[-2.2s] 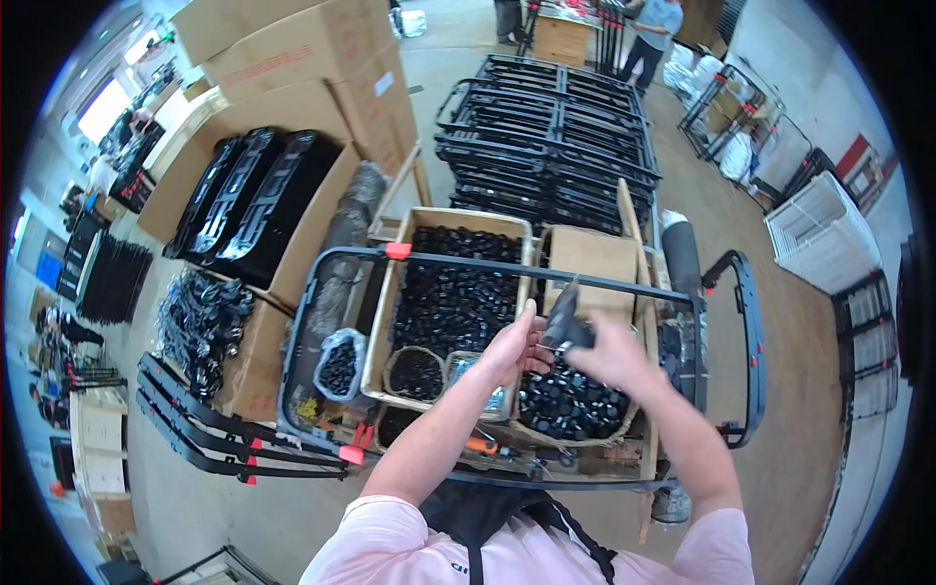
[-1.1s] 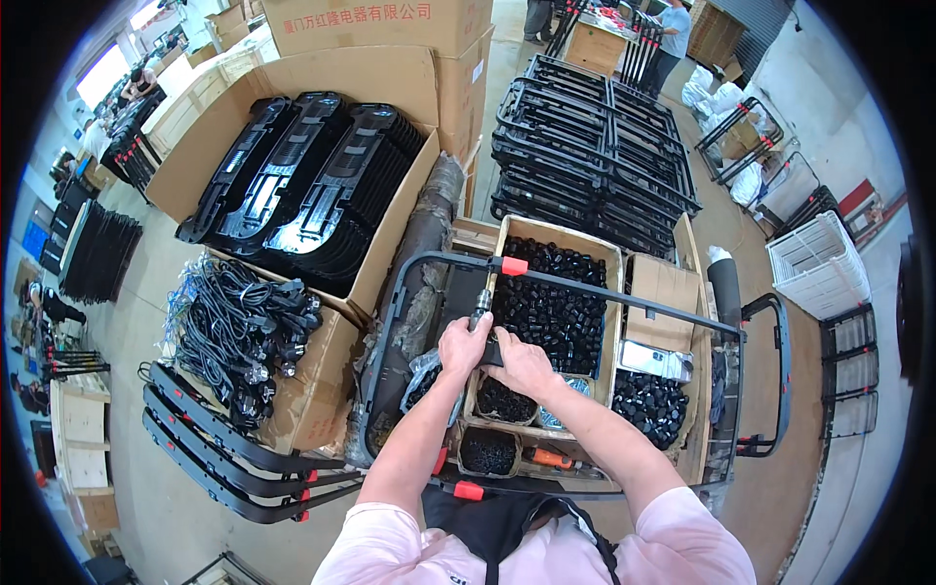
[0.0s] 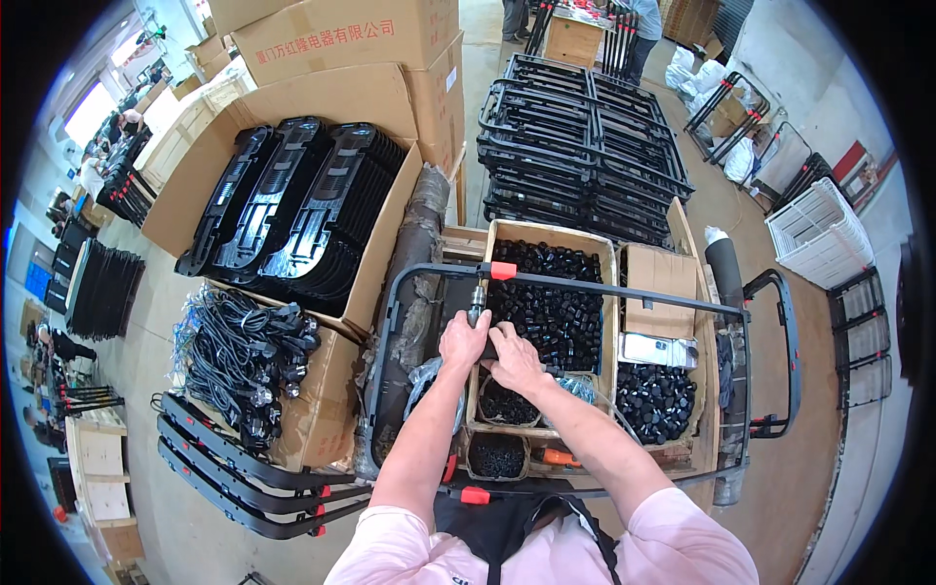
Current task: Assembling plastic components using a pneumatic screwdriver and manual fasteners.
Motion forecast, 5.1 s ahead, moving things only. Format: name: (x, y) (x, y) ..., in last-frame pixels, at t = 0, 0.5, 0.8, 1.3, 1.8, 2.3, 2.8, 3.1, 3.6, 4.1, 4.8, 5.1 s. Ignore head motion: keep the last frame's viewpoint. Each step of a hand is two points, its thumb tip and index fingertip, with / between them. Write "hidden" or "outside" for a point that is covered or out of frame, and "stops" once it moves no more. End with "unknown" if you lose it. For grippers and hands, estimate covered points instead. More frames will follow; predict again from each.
black pneumatic screwdriver: (478, 328) (476, 333) (475, 334) (497, 343) (498, 335) (499, 330) (500, 328) (499, 328) (499, 333) (499, 338) (500, 515) (469, 543)
left hand: (488, 313)/(468, 324) (492, 324)/(460, 327) (487, 326)/(459, 329) (509, 337)/(484, 342) (509, 329)/(482, 331) (510, 323)/(484, 325) (512, 317)/(486, 324) (512, 314)/(485, 323) (511, 321)/(486, 326) (511, 326)/(485, 332) (510, 509)/(496, 505) (476, 533)/(471, 536)
right hand: (488, 365)/(492, 337) (488, 369)/(492, 346) (486, 374)/(492, 350) (507, 385)/(517, 350) (508, 378)/(518, 346) (510, 373)/(520, 331) (512, 364)/(522, 319) (512, 365)/(512, 330) (510, 369)/(511, 339) (509, 375)/(510, 345) (515, 546)/(519, 521) (489, 570)/(486, 543)

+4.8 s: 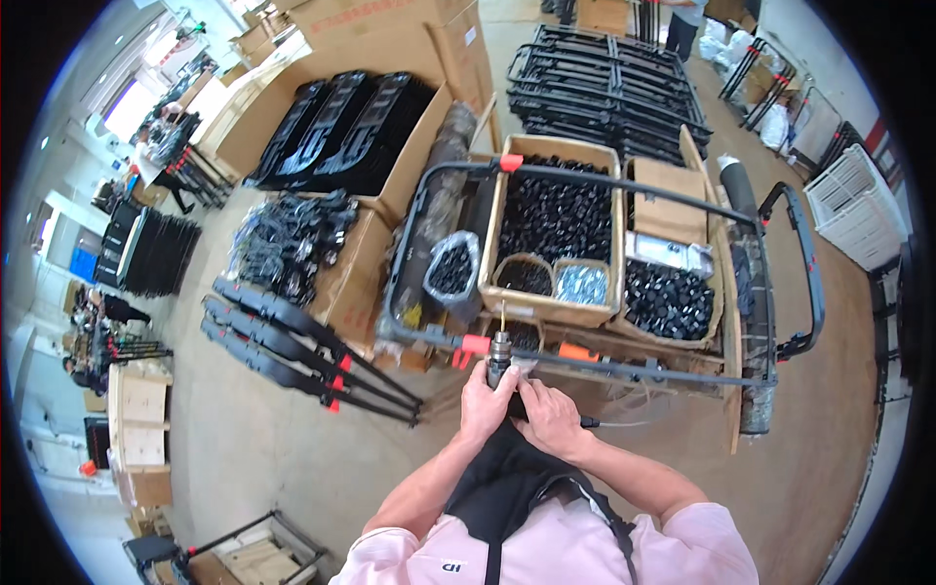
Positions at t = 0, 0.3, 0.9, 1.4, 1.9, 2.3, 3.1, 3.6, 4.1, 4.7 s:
black pneumatic screwdriver: (502, 377) (474, 427) (463, 411) (463, 404) (462, 396) (461, 399) (476, 416) (477, 412) (481, 405) (482, 404)
left hand: (511, 369)/(501, 372) (482, 413)/(478, 422) (465, 392)/(461, 406) (467, 385)/(461, 397) (468, 378)/(462, 387) (468, 384)/(462, 390) (480, 400)/(477, 408) (482, 395)/(479, 404) (487, 388)/(478, 395) (488, 386)/(480, 393)
right hand: (517, 421)/(519, 382) (493, 463)/(491, 427) (475, 444)/(480, 409) (471, 437)/(480, 401) (473, 432)/(478, 400) (471, 434)/(473, 415) (485, 450)/(490, 418) (486, 447)/(495, 408) (488, 441)/(499, 401) (490, 439)/(493, 417)

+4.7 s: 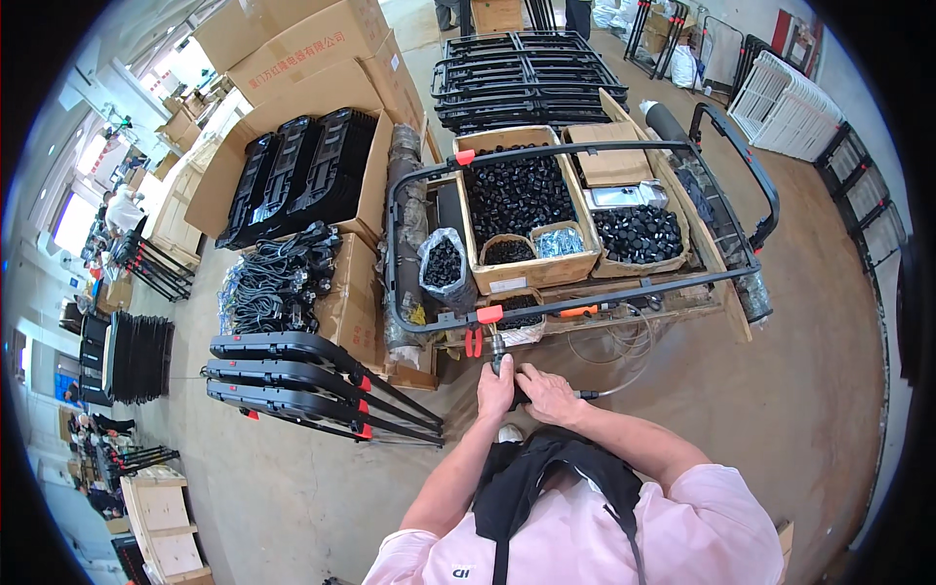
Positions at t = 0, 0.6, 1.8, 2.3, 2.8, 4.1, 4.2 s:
black pneumatic screwdriver: (507, 376) (510, 388) (675, 309) (681, 317) stops
black round threaded knob: hidden hidden hidden (616, 240) (657, 155) (674, 141) (673, 142)
black round threaded knob: hidden hidden hidden hidden (651, 257) (742, 278) (744, 280)
left hand: (508, 356)/(501, 369) (510, 369)/(505, 381) (637, 269)/(619, 271) (628, 247)/(618, 240) (661, 158)/(656, 156) (675, 146)/(676, 138) (675, 146)/(675, 139)
right hand: (527, 406)/(523, 383) (534, 414)/(525, 389) (675, 318)/(686, 303) (681, 291)/(678, 289) (654, 265)/(654, 264) (738, 281)/(741, 273) (741, 284)/(745, 277)

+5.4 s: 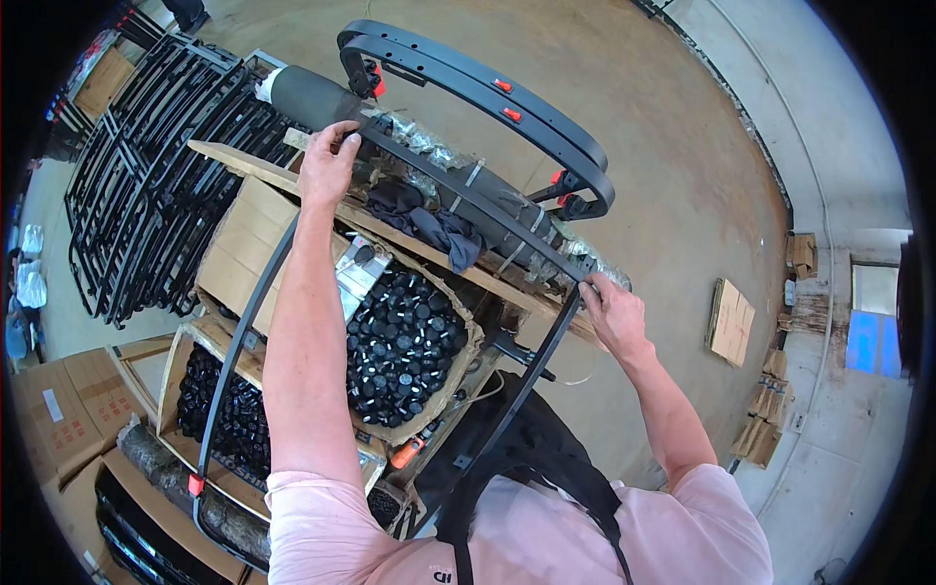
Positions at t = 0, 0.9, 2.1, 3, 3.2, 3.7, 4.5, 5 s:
right hand: (585, 290)/(590, 283) (580, 301)/(594, 288) (580, 293)/(601, 299) (590, 307)/(593, 290) (583, 298)/(592, 284) (590, 305)/(599, 286) (585, 311)/(604, 287) (605, 307)/(607, 290)

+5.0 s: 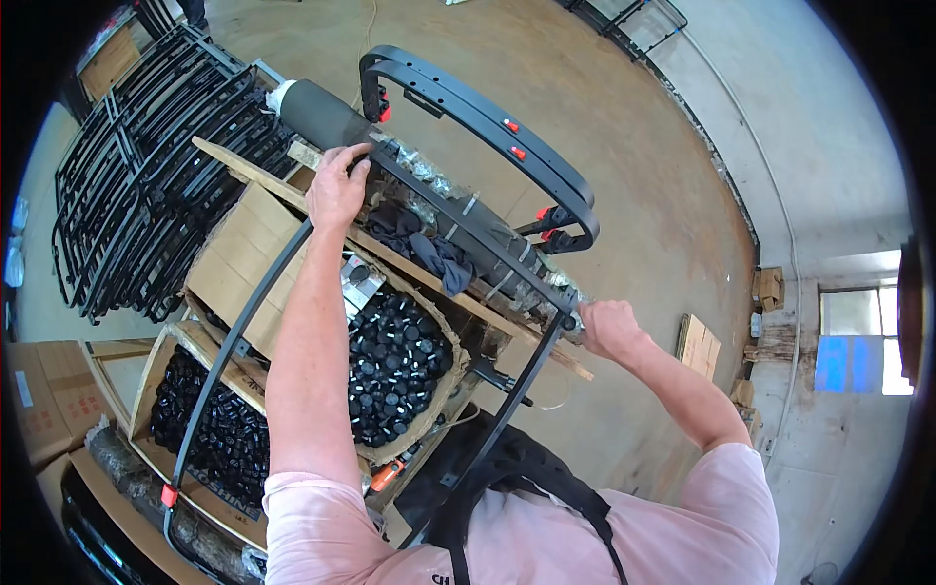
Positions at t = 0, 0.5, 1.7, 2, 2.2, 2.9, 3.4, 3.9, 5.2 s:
left hand: (367, 163)/(365, 145) (373, 164)/(364, 146) (377, 163)/(368, 145) (377, 164)/(367, 146) (377, 163)/(366, 145) (385, 156)/(341, 138) (321, 148)/(286, 133) (342, 151)/(308, 167) outside
right hand: (584, 334)/(586, 319) (582, 344)/(592, 336) (561, 324)/(581, 324) (556, 333)/(586, 332) (560, 338)/(585, 321) (558, 315)/(576, 333) (557, 312)/(572, 329) (560, 314)/(575, 332) (502, 319)/(517, 304)

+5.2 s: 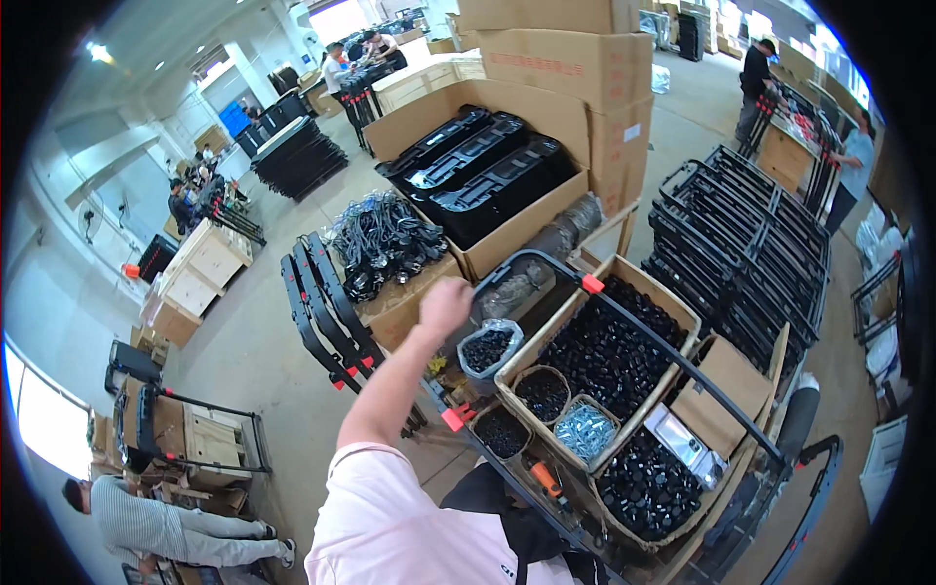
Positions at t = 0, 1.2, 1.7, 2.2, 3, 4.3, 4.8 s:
black power cord: (431, 285) (366, 176) (452, 334) (519, 446) (459, 449) (436, 518) (414, 462)
left hand: (469, 290)/(466, 289) (369, 196)/(371, 201) (441, 326)/(450, 352) (501, 447)/(491, 475) (447, 438)/(457, 429) (447, 442)/(467, 443) (414, 407)/(423, 409)
right hand: (671, 574)/(674, 584) (572, 541)/(595, 540) (531, 413)/(540, 400) (609, 402)/(589, 405) (613, 432)/(582, 451) (462, 495)/(453, 517) (423, 460)/(419, 479)

